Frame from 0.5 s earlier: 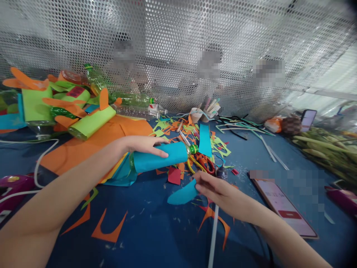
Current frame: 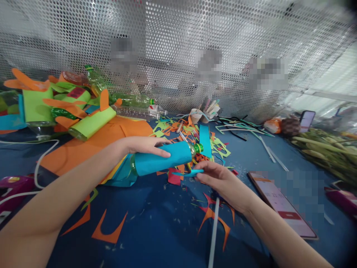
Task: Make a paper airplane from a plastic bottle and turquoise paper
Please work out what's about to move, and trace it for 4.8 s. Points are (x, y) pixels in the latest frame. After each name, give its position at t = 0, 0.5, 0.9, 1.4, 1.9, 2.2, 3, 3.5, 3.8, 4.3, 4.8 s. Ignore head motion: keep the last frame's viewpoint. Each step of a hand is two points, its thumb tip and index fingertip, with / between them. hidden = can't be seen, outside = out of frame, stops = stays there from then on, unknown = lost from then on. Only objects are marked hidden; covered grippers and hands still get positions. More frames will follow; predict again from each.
green bottle wrapped in turquoise paper: (163, 159) (164, 160) (164, 159) (167, 162) (168, 162) (167, 162) (169, 163) (171, 163) (170, 163) (171, 163) (170, 144)
rounded turquoise paper wing: (189, 173) (190, 174) (191, 185) (197, 186) (199, 182) (197, 181) (200, 181) (198, 178) (199, 179) (199, 178) (197, 130)
left hand: (170, 156)/(173, 143) (172, 157)/(174, 144) (170, 157)/(174, 143) (174, 160)/(176, 144) (175, 161)/(177, 144) (177, 161)/(178, 144) (181, 166)/(181, 145) (180, 164)/(179, 144) (179, 163)/(179, 144) (180, 164)/(179, 144) (178, 141)/(170, 125)
right hand: (197, 174)/(195, 171) (198, 171)/(197, 167) (196, 171)/(194, 165) (197, 167)/(196, 170) (198, 164)/(200, 172) (196, 162)/(199, 171) (197, 161)/(199, 168) (197, 161)/(195, 170) (198, 159)/(195, 166) (197, 160)/(196, 167) (200, 153)/(192, 155)

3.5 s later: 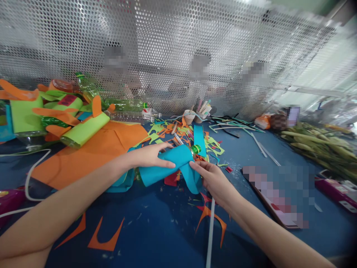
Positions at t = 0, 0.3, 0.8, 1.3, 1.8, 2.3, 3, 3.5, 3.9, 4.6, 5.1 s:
green bottle wrapped in turquoise paper: (166, 165) (165, 165) (166, 165) (164, 146) (175, 144) (179, 143) (178, 141) (177, 139) (184, 136) (186, 136) (187, 136)
blue hot glue gun: (216, 189) (216, 189) (216, 189) (216, 189) (216, 189) (216, 189) (216, 181) (223, 178) (192, 180) stops
rounded turquoise paper wing: (191, 177) (193, 178) (193, 177) (189, 131) (174, 118) (161, 130) (157, 128) (157, 132) (161, 132) stops
left hand: (174, 165)/(173, 145) (173, 164)/(173, 145) (174, 165)/(173, 145) (171, 143)/(164, 127) (153, 119)/(156, 122) (162, 152)/(167, 139) (162, 144)/(164, 133) (164, 142)/(165, 135) (167, 139)/(169, 137) stops
right hand: (190, 161)/(189, 170) (191, 159)/(189, 166) (190, 160)/(190, 166) (193, 153)/(186, 155) (190, 157)/(190, 148) (200, 136)/(198, 134) (229, 198)/(217, 190) (227, 194)/(225, 180) (191, 185)/(192, 179) (188, 187)/(190, 181) (190, 186)/(191, 182)

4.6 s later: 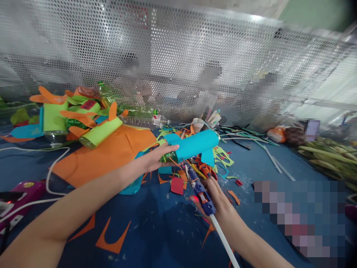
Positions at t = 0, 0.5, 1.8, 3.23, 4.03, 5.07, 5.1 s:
green bottle wrapped in turquoise paper: (196, 144) (197, 145) (198, 146) (180, 138) (188, 144) (195, 147) (195, 147)
blue hot glue gun: (200, 191) (201, 191) (208, 188) hidden (222, 203) stops
rounded turquoise paper wing: (165, 170) (165, 170) (165, 170) hidden (193, 173) stops
left hand: (179, 146)/(179, 141) (178, 146)/(179, 142) (179, 146)/(181, 146) (165, 140)/(166, 146) (170, 144)/(173, 145) (175, 149)/(176, 147) (175, 149)/(176, 148)
right hand: (196, 196)/(198, 190) (198, 195)/(199, 191) (204, 194)/(206, 189) (164, 171)/(162, 173) (192, 161)/(191, 161) (192, 160)/(197, 165) (192, 160)/(197, 164)

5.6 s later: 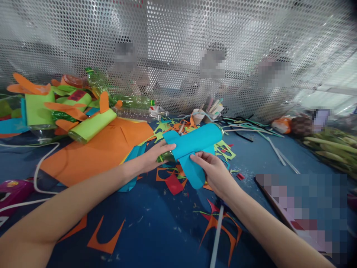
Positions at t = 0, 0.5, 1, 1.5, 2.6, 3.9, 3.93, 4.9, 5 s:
green bottle wrapped in turquoise paper: (196, 141) (196, 141) (196, 141) (197, 141) (197, 141) (199, 143) (198, 142) (175, 149) (171, 154)
rounded turquoise paper wing: (171, 138) (170, 134) (168, 130) (169, 130) (169, 133) (172, 135) (171, 134) (158, 129) (159, 128)
rounded turquoise paper wing: (193, 171) (198, 172) (196, 173) (195, 174) (198, 173) (197, 175) (196, 176) (156, 173) (149, 174)
right hand: (191, 154)/(194, 158) (192, 155)/(195, 158) (189, 157)/(190, 158) (189, 158)/(188, 159) (186, 161)/(185, 162) (191, 166)/(191, 169) (194, 168)/(194, 171) unknown

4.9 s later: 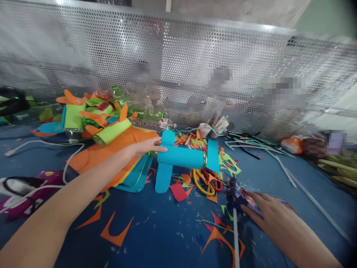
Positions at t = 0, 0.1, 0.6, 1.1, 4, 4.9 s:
green bottle wrapped in turquoise paper: (181, 157) (178, 161) (179, 162) (158, 156) (161, 148) (161, 148)
rounded turquoise paper wing: (168, 138) (169, 137) (168, 141) (168, 144) (176, 149) (176, 149)
rounded turquoise paper wing: (163, 178) (157, 178) (150, 167) (137, 146) (152, 134) (152, 134)
left hand: (167, 150)/(172, 141) (164, 152)/(171, 141) (167, 138)/(171, 138) (158, 133)/(160, 134) (188, 192)/(193, 184) (160, 173)/(163, 164)

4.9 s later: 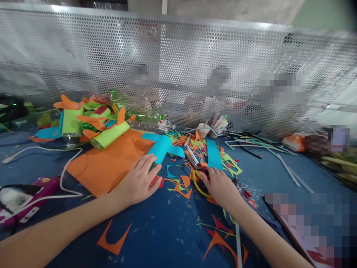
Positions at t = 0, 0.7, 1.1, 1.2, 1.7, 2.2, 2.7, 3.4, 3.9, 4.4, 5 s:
long turquoise paper strip: (214, 153) (212, 152) (203, 155) (198, 158) (200, 153) (197, 158) stops
small orange paper sheet: (144, 144) (144, 144) (144, 144) (144, 144) (144, 144) (138, 145) (148, 165) (174, 214) (175, 208) (175, 194) (174, 195)
left hand: (158, 177)/(161, 167) (162, 180)/(163, 167) (160, 177)/(162, 166) (159, 176)/(162, 166) (163, 193)/(158, 190) (130, 154)/(135, 147) unknown
right hand: (201, 173)/(203, 169) (200, 173)/(206, 167) (193, 181)/(191, 176) (195, 185)/(187, 179) (201, 177)/(196, 173) (171, 191)/(161, 175) (163, 176)/(158, 165) (198, 183)/(197, 179) (185, 231)/(183, 222) (191, 218)/(186, 223) (190, 211)/(190, 208)

